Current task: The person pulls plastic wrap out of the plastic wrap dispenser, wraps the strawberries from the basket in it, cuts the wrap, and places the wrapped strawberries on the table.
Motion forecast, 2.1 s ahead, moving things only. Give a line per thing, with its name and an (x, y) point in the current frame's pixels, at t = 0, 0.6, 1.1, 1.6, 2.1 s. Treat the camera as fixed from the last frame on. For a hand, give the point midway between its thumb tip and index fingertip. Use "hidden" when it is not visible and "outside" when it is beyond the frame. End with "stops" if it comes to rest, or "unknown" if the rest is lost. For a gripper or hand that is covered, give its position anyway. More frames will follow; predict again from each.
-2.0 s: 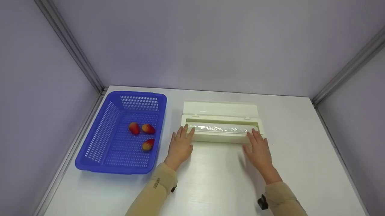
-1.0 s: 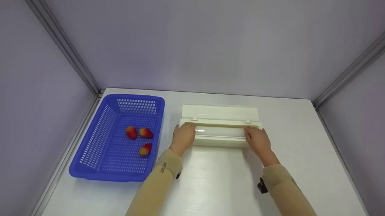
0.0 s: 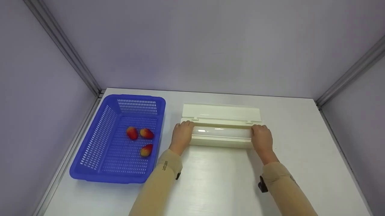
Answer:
clear plastic wrap: (222, 131) (222, 128) (223, 126) (225, 123) (226, 120)
left hand: (193, 125) (191, 122) (191, 118) (191, 112) (191, 107)
right hand: (252, 128) (253, 126) (256, 121) (259, 116) (264, 111)

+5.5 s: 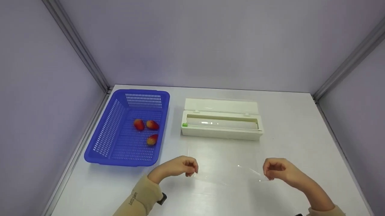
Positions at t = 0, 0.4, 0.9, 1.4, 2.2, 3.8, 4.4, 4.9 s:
clear plastic wrap: (226, 153) (221, 161) (221, 165) stops
left hand: (196, 170) (188, 185) (188, 193) (188, 191) (206, 177) (150, 132) (157, 135) (153, 141)
right hand: (265, 172) (252, 191) (248, 197) (249, 198) (255, 199) (220, 175) stops

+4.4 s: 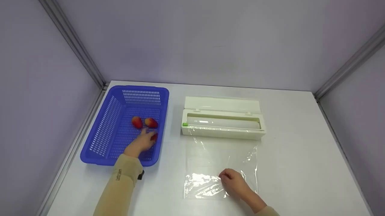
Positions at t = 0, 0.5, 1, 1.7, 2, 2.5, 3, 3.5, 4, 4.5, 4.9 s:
clear plastic wrap: (221, 166) (221, 166) (221, 166) (221, 166) (221, 166) (222, 165) (222, 163) (222, 159) stops
red and yellow strawberry: (153, 137) (149, 141) (147, 129) (220, 170) (222, 178) (222, 178) (221, 179) (220, 177) (219, 175) stops
left hand: (156, 134) (151, 140) (151, 128) (223, 167) (223, 177) (222, 177) (222, 182) (221, 173) (220, 175) (219, 174) (219, 171)
right hand: (221, 175) (221, 175) (221, 181) (224, 197) (228, 198) (229, 194) (230, 187) (231, 172) (244, 178) (253, 169) (254, 170)

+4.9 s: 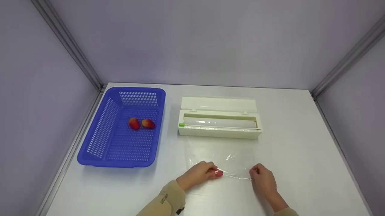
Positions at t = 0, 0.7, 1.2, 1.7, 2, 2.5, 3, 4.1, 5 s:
red and yellow strawberry: (217, 173) (215, 171) (213, 171) (213, 169) (213, 170) (213, 166) (212, 165) (215, 161) (213, 159)
left hand: (216, 171) (213, 165) (212, 165) (197, 174) (191, 167) (187, 161) (185, 160) (210, 158) (198, 157)
right hand: (251, 169) (236, 169) (216, 169) (215, 169) (216, 169) (216, 164) (216, 162) (237, 164) (245, 157)

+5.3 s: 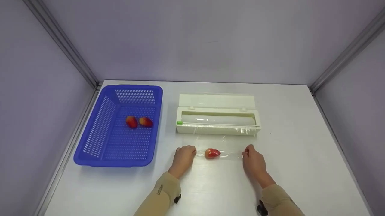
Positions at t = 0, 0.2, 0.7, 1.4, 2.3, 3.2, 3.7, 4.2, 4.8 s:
left hand: (196, 152) (195, 151) (188, 151) (187, 155) (187, 153) (183, 124) (184, 122) (184, 122) (181, 119)
right hand: (244, 151) (244, 152) (246, 152) (223, 152) (215, 148) (215, 150) (210, 144) (186, 120) (182, 121)

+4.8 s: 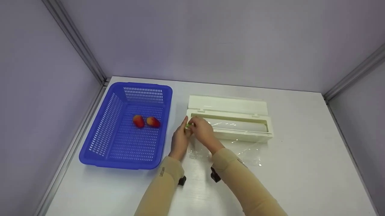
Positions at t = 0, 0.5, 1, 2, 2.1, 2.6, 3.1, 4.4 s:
clear plastic wrap: (227, 149) (227, 149) (227, 149) (227, 149) (227, 149) (227, 153) (227, 154) (226, 166)
red and yellow strawberry: (218, 157) (218, 157) (218, 157) (218, 157) (218, 157) (218, 157) (217, 156) (219, 168)
green slide cutter: (188, 126) (194, 126) (215, 128) (270, 133) stops
left hand: (190, 122) (191, 122) (192, 122) (191, 122) (192, 122) (191, 122) (191, 125) (207, 156)
right hand: (191, 124) (196, 125) (216, 127) (270, 133) (270, 133) (224, 157) (220, 154) (223, 161)

